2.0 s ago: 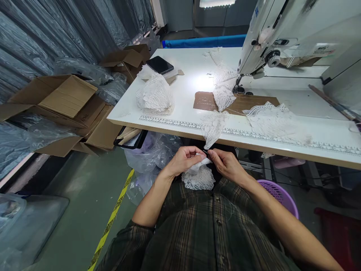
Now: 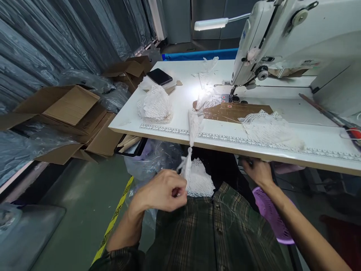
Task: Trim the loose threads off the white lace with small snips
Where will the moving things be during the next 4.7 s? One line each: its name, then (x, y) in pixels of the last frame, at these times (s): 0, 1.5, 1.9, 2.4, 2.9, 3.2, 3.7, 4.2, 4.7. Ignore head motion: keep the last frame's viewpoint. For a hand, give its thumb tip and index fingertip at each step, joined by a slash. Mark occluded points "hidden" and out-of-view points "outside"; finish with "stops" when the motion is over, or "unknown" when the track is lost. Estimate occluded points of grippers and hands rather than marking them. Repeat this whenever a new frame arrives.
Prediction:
small blue-handled snips: hidden (200, 166) (199, 165) (198, 167) (215, 167) (210, 166) (211, 205) (195, 161) (196, 163)
white lace piece: (187, 167) (194, 181) (193, 182) (193, 183) (199, 182) (196, 186) hidden hidden hidden
white lace piece: (195, 124) (201, 137) (201, 137) (201, 137) (201, 137) (201, 139) (193, 190) (193, 183) (193, 183)
white lace piece: (208, 99) (213, 108) (213, 108) (213, 108) (213, 108) (213, 108) (205, 144) (206, 140) (206, 140)
white lace piece: hidden (205, 88) (205, 88) (205, 88) (205, 88) (205, 88) (198, 110) stops
left hand: (181, 191)/(173, 199) (198, 171)/(198, 174) (198, 171)/(197, 174) (198, 172)/(196, 175) (201, 173)/(201, 165) (196, 166)/(199, 157) (200, 176)/(200, 173) (197, 168)/(198, 169) (197, 169)/(196, 173)

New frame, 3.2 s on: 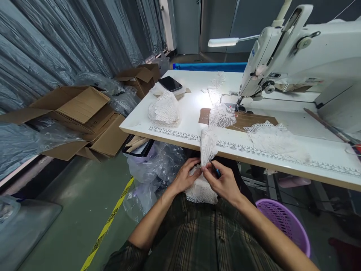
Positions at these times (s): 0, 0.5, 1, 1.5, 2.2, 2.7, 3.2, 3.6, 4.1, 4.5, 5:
small blue-handled snips: (216, 172) (216, 210) (201, 166) (202, 168) (226, 175) (216, 192) (206, 177) (201, 176) (210, 183) (215, 166) (218, 205)
white lace piece: (208, 145) (199, 193) (199, 186) (199, 187) (201, 192) hidden hidden hidden hidden hidden hidden
white lace piece: (222, 115) (213, 149) (214, 145) (214, 145) (218, 150) (199, 189) (201, 191) (199, 191) (199, 189) (200, 189) hidden
white lace piece: (214, 96) (208, 116) (208, 116) (208, 116) (208, 116) (203, 148) (201, 146) (201, 146) (201, 146) (203, 145) (197, 190)
white lace piece: hidden hidden hidden hidden hidden (213, 117) (212, 118) (212, 118) (212, 118) (212, 118) (207, 143)
left hand: (201, 171)/(204, 162) (206, 180)/(206, 177) (203, 172)/(203, 174) (203, 173)/(201, 177) (207, 169)/(204, 174) (204, 177)/(209, 167) (203, 180)/(203, 182) (202, 179)/(198, 186) (203, 177)/(204, 179) (197, 164)/(199, 162) (206, 171)/(206, 169)
right hand: (203, 170)/(205, 174) (207, 214)/(205, 216) (203, 165)/(207, 177) (202, 168)/(206, 180) (214, 174)/(215, 174) (205, 193)/(204, 198) (209, 176)/(213, 190) (201, 174)/(208, 185) (203, 184)/(207, 188) (205, 166)/(205, 171) (211, 209)/(210, 209)

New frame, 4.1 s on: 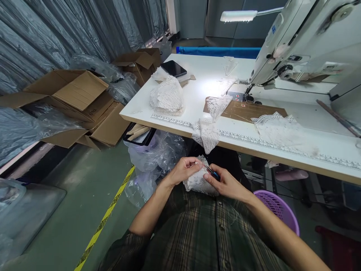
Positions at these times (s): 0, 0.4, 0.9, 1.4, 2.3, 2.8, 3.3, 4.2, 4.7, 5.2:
small blue-handled snips: (212, 172) (218, 157) (219, 193) (206, 153) (220, 175) (229, 162) (216, 175) (206, 166) (214, 176) (229, 167)
white lace piece: (205, 134) (207, 135) (201, 179) (202, 176) (200, 179) hidden hidden hidden hidden hidden
white lace piece: (218, 105) (218, 105) (212, 132) (212, 130) (212, 130) (211, 157) (202, 179) (200, 180) (200, 180) hidden
white lace piece: hidden hidden (221, 102) (220, 102) (220, 102) (228, 116) (214, 135) (213, 133) (213, 133) (218, 152)
white lace piece: hidden hidden hidden hidden hidden (234, 88) (223, 103) (223, 103) (223, 103) (223, 114)
left hand: (205, 167)/(205, 168) (200, 154)/(201, 152) (209, 161)/(208, 159) (207, 157)/(205, 160) (207, 161)/(204, 154) (220, 187)/(214, 180) (210, 171)/(205, 171) (205, 168)/(203, 171) (207, 169)/(206, 164) (217, 181)/(211, 185)
right hand: (205, 173)/(209, 178) (208, 156)/(207, 161) (213, 197)/(211, 198) (208, 153)/(208, 164) (211, 176)/(215, 176) (216, 160)/(218, 164) (214, 174)/(211, 181) (207, 166)/(212, 178) (204, 180)/(210, 181) (215, 167)/(220, 164)

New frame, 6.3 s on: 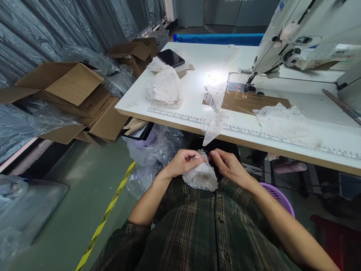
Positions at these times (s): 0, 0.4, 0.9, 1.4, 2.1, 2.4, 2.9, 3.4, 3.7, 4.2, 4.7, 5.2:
small blue-handled snips: (208, 154) (205, 159) (225, 168) (228, 162) (208, 159) (210, 160) (218, 169) (222, 155) (215, 189) (211, 156) (213, 151) (210, 159)
white lace piece: (214, 126) (214, 126) (214, 126) (208, 162) (203, 177) (203, 175) (202, 177) (201, 176) hidden hidden hidden hidden
white lace piece: (215, 96) (215, 96) (215, 96) (218, 118) (208, 127) (208, 127) (208, 127) (207, 136) (201, 169) (202, 172) stops
white lace piece: hidden hidden hidden (219, 87) (216, 98) (216, 98) (216, 98) (216, 98) (209, 125) stops
beige fabric cup pieces: hidden hidden hidden hidden (232, 39) (232, 39) (232, 39) (232, 39) (242, 42) (243, 47) stops
left hand: (206, 162)/(206, 164) (208, 163)/(204, 167) (208, 154)/(205, 144) (217, 172)/(213, 160) (208, 163)/(207, 164) (208, 161)/(207, 164) (209, 162)/(208, 160) (197, 146)/(205, 146) (204, 154)/(211, 150) (209, 156)/(208, 158) (209, 157)/(210, 156) (208, 163)/(206, 163)
right hand: (210, 155)/(211, 165) (206, 160)/(212, 169) (213, 168)/(218, 169) (217, 161)/(217, 161) (210, 158)/(214, 170) (210, 158)/(214, 170) (208, 171)/(212, 173) (209, 154)/(215, 164) (209, 192)/(213, 196) (214, 154)/(210, 164) (217, 152)/(211, 159) (216, 161)/(209, 169)

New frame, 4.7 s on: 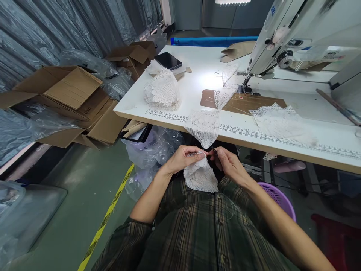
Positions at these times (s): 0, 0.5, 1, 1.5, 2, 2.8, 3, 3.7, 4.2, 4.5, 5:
small blue-handled snips: (212, 152) (209, 159) (206, 158) (223, 161) (224, 145) (227, 148) (227, 148) (233, 144) (231, 146) (225, 163) (222, 189)
white lace piece: (204, 127) (204, 127) (204, 127) (204, 127) (203, 127) (205, 129) (205, 129) (209, 128) (208, 128) (204, 143) (200, 178)
white lace piece: (223, 97) (223, 97) (223, 97) (223, 97) (223, 97) (223, 97) (223, 97) (223, 97) (223, 97) (225, 105) (218, 128)
white lace piece: hidden hidden hidden hidden hidden hidden hidden hidden hidden (231, 78) (230, 91)
beige fabric cup pieces: (237, 51) (237, 51) (237, 51) (237, 51) (237, 51) (237, 51) (237, 51) (237, 51) (237, 51) (238, 54) (230, 64)
left hand: (207, 158)/(209, 157) (206, 164)/(205, 164) (207, 163)/(203, 166) (204, 155)/(201, 143) (208, 164)/(207, 165) (212, 155)/(211, 153) (210, 157)/(208, 158) (205, 184)/(202, 187) (207, 165)/(204, 168) (180, 144)/(178, 137) (211, 163)/(214, 160)
right hand: (215, 153)/(210, 160) (214, 161)/(208, 170) (209, 160)/(211, 173) (214, 161)/(215, 163) (210, 144)/(211, 149) (213, 146)/(211, 149) (213, 146)/(212, 150) (219, 142)/(220, 148) (217, 145)/(216, 150) (209, 163)/(214, 169) (209, 192)/(209, 196)

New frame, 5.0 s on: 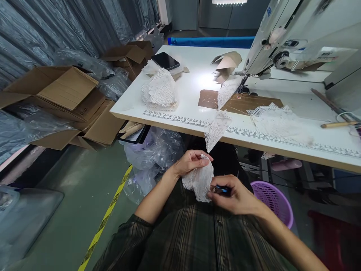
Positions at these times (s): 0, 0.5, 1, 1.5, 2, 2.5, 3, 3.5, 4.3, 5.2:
small blue-handled snips: (221, 190) (205, 154) (204, 155) (214, 167) (233, 154) (223, 156) (227, 154) (226, 156) (209, 152) (221, 165)
white lace piece: (217, 129) (216, 128) (216, 128) (216, 128) (217, 142) (200, 156) (200, 157) (204, 169) (200, 171) (200, 176)
white lace piece: (228, 91) (228, 91) (228, 91) (228, 91) (225, 101) (222, 116) (221, 121) stops
beige fabric cup pieces: (227, 65) (225, 64) (225, 64) (225, 64) (221, 67) (219, 80) stops
left hand: (210, 164)/(212, 161) (206, 160)/(205, 161) (205, 159)/(202, 163) (207, 161)/(206, 159) (218, 165)/(212, 172) (219, 176)/(215, 178) (221, 182)/(219, 180) (217, 160)/(218, 151) (207, 154)/(203, 157) (207, 159)/(205, 154)
right hand: (208, 193)/(209, 197) (207, 155)/(211, 168) (205, 156)/(210, 170) (204, 171)/(210, 174) (215, 156)/(217, 152) (208, 158)/(213, 159) (213, 153)/(215, 154) (214, 158)/(214, 161) (212, 151)/(212, 164) (209, 164)/(213, 162)

